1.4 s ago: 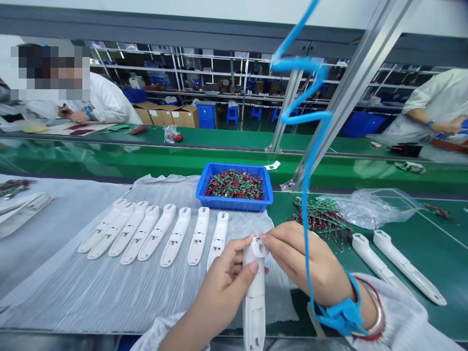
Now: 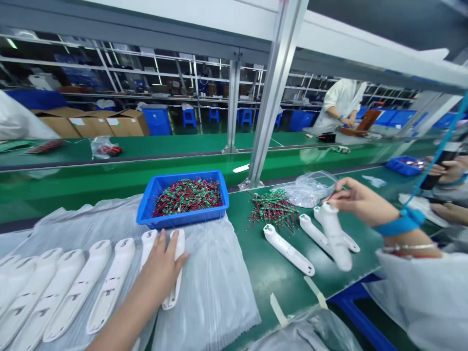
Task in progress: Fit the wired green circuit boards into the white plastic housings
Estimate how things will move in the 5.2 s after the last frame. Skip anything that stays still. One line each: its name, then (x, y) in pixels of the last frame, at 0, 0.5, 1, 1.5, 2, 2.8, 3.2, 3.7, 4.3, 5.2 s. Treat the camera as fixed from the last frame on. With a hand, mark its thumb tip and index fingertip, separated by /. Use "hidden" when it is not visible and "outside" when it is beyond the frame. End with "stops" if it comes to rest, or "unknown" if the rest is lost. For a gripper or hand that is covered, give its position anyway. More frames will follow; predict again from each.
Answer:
white plastic housing: (335, 235) (343, 224) (349, 238) stops
white plastic housing: (174, 268) (157, 309) (182, 325) (174, 324) (174, 325) (169, 323) (171, 343) outside outside (176, 335)
wired green circuit board: hidden hidden hidden hidden (203, 182) (210, 185) (244, 238) (218, 254) (212, 271) (209, 289)
left hand: (187, 249)/(181, 232) (179, 272)/(171, 248) (200, 290)/(194, 270) (192, 279)/(191, 262) (192, 280)/(191, 263) (184, 266)/(177, 248) (198, 271)/(190, 249) (204, 291)/(191, 260) (214, 304)/(209, 273) (201, 314)/(220, 297)
right hand: (327, 203)/(336, 193) (320, 182)/(326, 189) (198, 189)/(201, 187) (200, 186)/(203, 185) (201, 182)/(202, 181) (208, 188)/(212, 187) (239, 242)/(236, 237) (232, 255)/(216, 253) (228, 277)/(209, 279) (216, 306)/(216, 270)

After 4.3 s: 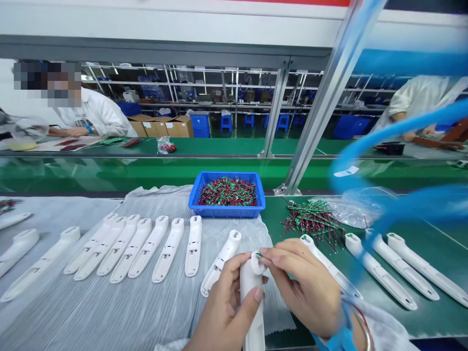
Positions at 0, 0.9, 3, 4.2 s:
white plastic housing: (252, 300) (256, 283) (439, 257) (439, 257)
white plastic housing: (221, 261) (221, 261) (200, 279) (243, 291)
wired green circuit board: (260, 256) (256, 271) hidden hidden
left hand: (258, 286)/(253, 259) (245, 291)/(264, 281) (210, 274)/(200, 255) (237, 255)/(228, 238)
right hand: (272, 267)/(259, 260) (263, 286)/(262, 257) (236, 187)/(239, 186) (265, 232)/(251, 235)

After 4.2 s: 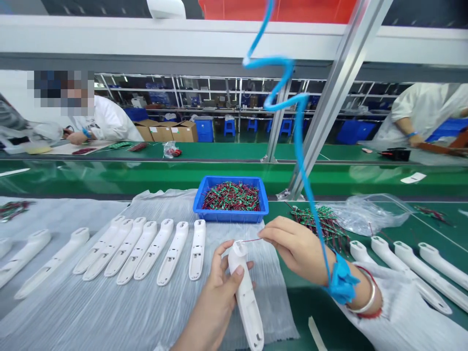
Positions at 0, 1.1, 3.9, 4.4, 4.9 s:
white plastic housing: (246, 295) (263, 311) hidden hidden hidden
white plastic housing: (197, 250) (197, 250) hidden hidden (213, 278)
wired green circuit board: (259, 239) (266, 267) hidden hidden hidden
left hand: (241, 259)/(232, 242) (262, 296)/(261, 269) unknown
right hand: (269, 237)/(255, 240) (278, 274)/(277, 287) (248, 185)/(250, 184) (228, 187)/(229, 184) (230, 175)/(232, 177)

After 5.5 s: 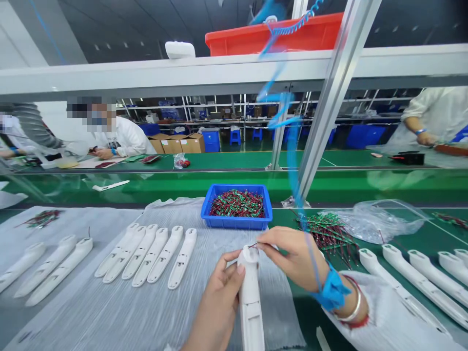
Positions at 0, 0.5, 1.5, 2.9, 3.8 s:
white plastic housing: (251, 300) (254, 307) (251, 308) (250, 290) hidden
wired green circuit board: (255, 245) (255, 256) (261, 280) (260, 278) hidden
left hand: (244, 261)/(244, 254) (247, 275)/(248, 263) (252, 299)/(256, 283) (251, 290)/(249, 281) (187, 251)/(181, 240)
right hand: (260, 246)/(253, 244) (267, 263)/(257, 259) (261, 292)/(274, 263) (261, 273)/(260, 257) unknown

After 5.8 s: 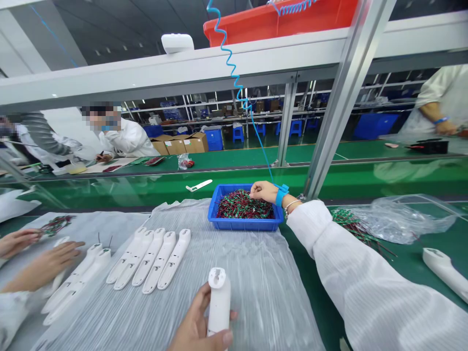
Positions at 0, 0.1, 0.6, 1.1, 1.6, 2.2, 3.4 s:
white plastic housing: hidden (225, 306) (259, 307) (264, 324) (268, 336) (270, 345) (270, 334)
wired green circuit board: (252, 195) (254, 193) (280, 224) (264, 265) (265, 273) (271, 284) (281, 306)
right hand: (248, 194)/(249, 195) (251, 194)/(252, 194) (280, 225)/(279, 224) (269, 262)/(266, 267) (274, 279)/(263, 276) (279, 290)/(269, 290) (282, 309)/(299, 284)

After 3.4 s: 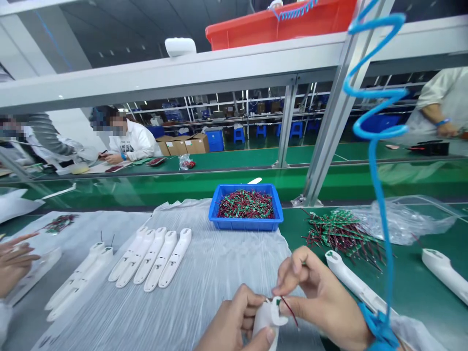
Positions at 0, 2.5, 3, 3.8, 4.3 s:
white plastic housing: (268, 327) (460, 276) stops
white plastic housing: (175, 258) (210, 287) (245, 251) (245, 285) (264, 295)
wired green circuit board: hidden (257, 189) (265, 236) (282, 240) (280, 249)
left hand: (274, 333)/(266, 315) (217, 266)/(209, 257) (268, 248)/(241, 228) (265, 258)/(246, 235) (268, 273)/(264, 253)
right hand: (280, 305)/(297, 281) (257, 189)/(254, 189) (268, 236)/(257, 224) (288, 245)/(282, 240) (290, 256)/(283, 250)

